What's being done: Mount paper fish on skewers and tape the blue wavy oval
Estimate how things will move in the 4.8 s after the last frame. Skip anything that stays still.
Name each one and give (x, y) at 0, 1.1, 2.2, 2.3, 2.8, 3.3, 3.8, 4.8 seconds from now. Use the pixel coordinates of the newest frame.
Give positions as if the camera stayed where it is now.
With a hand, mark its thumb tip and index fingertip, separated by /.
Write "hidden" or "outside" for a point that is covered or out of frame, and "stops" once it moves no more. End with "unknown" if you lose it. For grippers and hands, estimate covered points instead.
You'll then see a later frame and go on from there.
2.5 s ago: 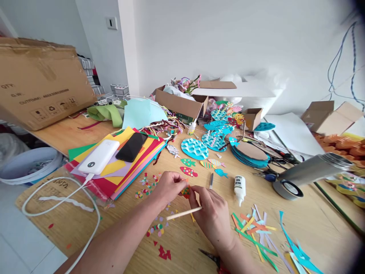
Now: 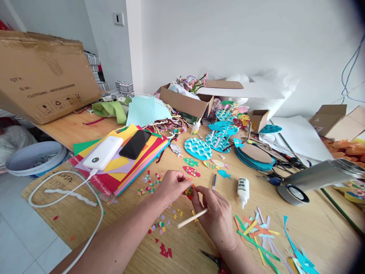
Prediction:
orange dotted paper fish: (190, 191) (191, 190) (192, 190) (192, 190) (192, 191) (193, 190) (193, 187) (195, 183)
wooden skewer: (194, 218) (225, 188) (222, 185) (222, 185) (222, 185) (221, 184) (222, 185) (225, 184)
left hand: (193, 182)/(192, 188) (196, 184)/(195, 188) (194, 186)/(191, 192) (193, 187)/(191, 192) (195, 186)/(191, 191) (195, 185)/(192, 190) (198, 190)/(196, 193) (196, 186)/(193, 187)
right hand: (196, 193)/(194, 193) (197, 184)/(197, 190) (196, 184)/(197, 190) (195, 184)/(197, 190) (196, 184)/(197, 191) (197, 182)/(196, 189) (198, 185)/(198, 190) (199, 182)/(198, 188)

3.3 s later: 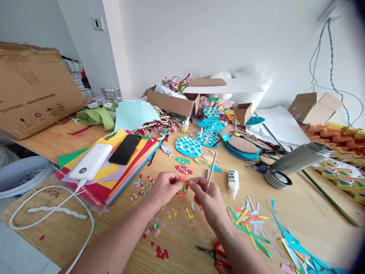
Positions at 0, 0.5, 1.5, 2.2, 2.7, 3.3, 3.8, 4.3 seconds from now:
orange dotted paper fish: (184, 188) (184, 186) (185, 181) (185, 182) (185, 179) (179, 174) stops
wooden skewer: (209, 179) (211, 179) (212, 178) (216, 179) (229, 181) (257, 181) (263, 182) (222, 172)
left hand: (185, 183)/(183, 188) (188, 187)/(187, 190) (186, 183)/(184, 185) (186, 185)/(186, 187) (184, 181)/(181, 183) (177, 175)/(175, 178) stops
right hand: (187, 180)/(187, 186) (188, 183)/(189, 187) (188, 179)/(189, 185) (192, 176)/(191, 182) (213, 169)/(205, 177) (234, 166)/(229, 176) (235, 169)/(236, 177) (203, 177)/(203, 179)

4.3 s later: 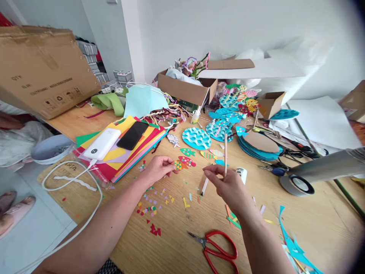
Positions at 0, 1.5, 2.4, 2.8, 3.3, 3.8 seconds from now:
orange dotted paper fish: (179, 165) (180, 172) (177, 169) (177, 169) (179, 175) (179, 177)
wooden skewer: (226, 169) (228, 179) (210, 167) (206, 167) (230, 175) (227, 187)
left hand: (178, 167)/(175, 168) (179, 169)/(179, 173) (177, 167)/(178, 168) (175, 166)/(178, 167) (179, 171)/(180, 172) (180, 173)/(183, 173)
right hand: (204, 171)/(204, 173) (192, 170)/(188, 171) (190, 169)/(191, 182) (188, 172)/(191, 184) (199, 169)/(195, 176) (193, 174)/(190, 178)

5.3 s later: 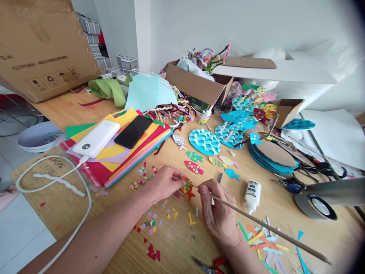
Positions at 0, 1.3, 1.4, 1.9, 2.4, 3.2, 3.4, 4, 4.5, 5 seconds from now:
orange dotted paper fish: (187, 186) (185, 183) (186, 182) (189, 185) (187, 179) (188, 183) (184, 179) (184, 175) stops
wooden skewer: (249, 217) (268, 213) (256, 207) (234, 207) (232, 205) (233, 205) (229, 204) (254, 179) (220, 186) (214, 196)
left hand: (188, 183)/(191, 183) (190, 181)/(189, 180) (191, 181)/(189, 180) (196, 183)/(190, 182) (191, 175)/(187, 178) (192, 178)/(188, 181) (189, 174)/(186, 177) (189, 172)/(186, 172) (182, 172)/(183, 171) (182, 173)/(183, 171)
right hand: (202, 190)/(200, 194) (225, 183)/(212, 179) (218, 178)/(206, 175) (195, 179)/(197, 178) (194, 181)/(197, 178) (196, 179)/(199, 176) (207, 173)/(206, 169) (219, 175)/(207, 187) (186, 200)/(187, 217) (180, 209)/(179, 217)

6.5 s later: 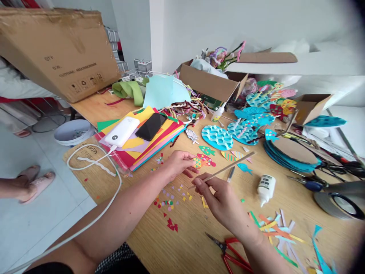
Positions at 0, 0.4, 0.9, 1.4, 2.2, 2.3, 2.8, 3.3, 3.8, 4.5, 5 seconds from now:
orange dotted paper fish: (197, 162) (196, 159) (190, 149) (188, 147) (199, 166) (200, 166) (202, 169) stops
wooden skewer: (221, 170) (217, 183) (199, 172) (188, 175) (264, 175) (262, 176) (247, 174) (246, 173) (246, 173) (242, 175) (243, 176)
left hand: (198, 163)/(200, 160) (195, 159)/(197, 158) (190, 149)/(189, 146) (187, 148)/(188, 145) (201, 164)/(199, 164) (202, 166)/(199, 164) (207, 170)/(204, 168) (207, 170)/(204, 168) (208, 170)/(204, 168) (206, 169)/(203, 166) (205, 169)/(203, 167)
right hand: (196, 181)/(192, 188) (187, 188)/(183, 193) (174, 178)/(171, 186) (170, 181)/(165, 186) (225, 167)/(219, 172) (225, 168)/(218, 172) (222, 170)/(215, 174) (221, 170)/(215, 174) (221, 169)/(216, 176) (219, 170)/(214, 174) (219, 170)/(214, 173)

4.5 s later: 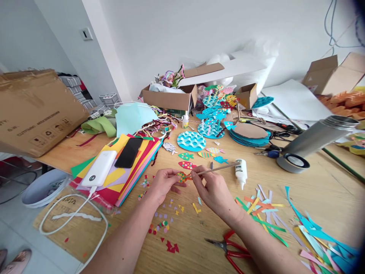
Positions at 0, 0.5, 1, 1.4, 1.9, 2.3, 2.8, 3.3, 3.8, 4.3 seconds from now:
wooden skewer: (211, 170) (212, 171) (213, 172) (213, 172) (212, 172) (213, 173) (212, 178) (213, 182) (213, 183) (217, 179)

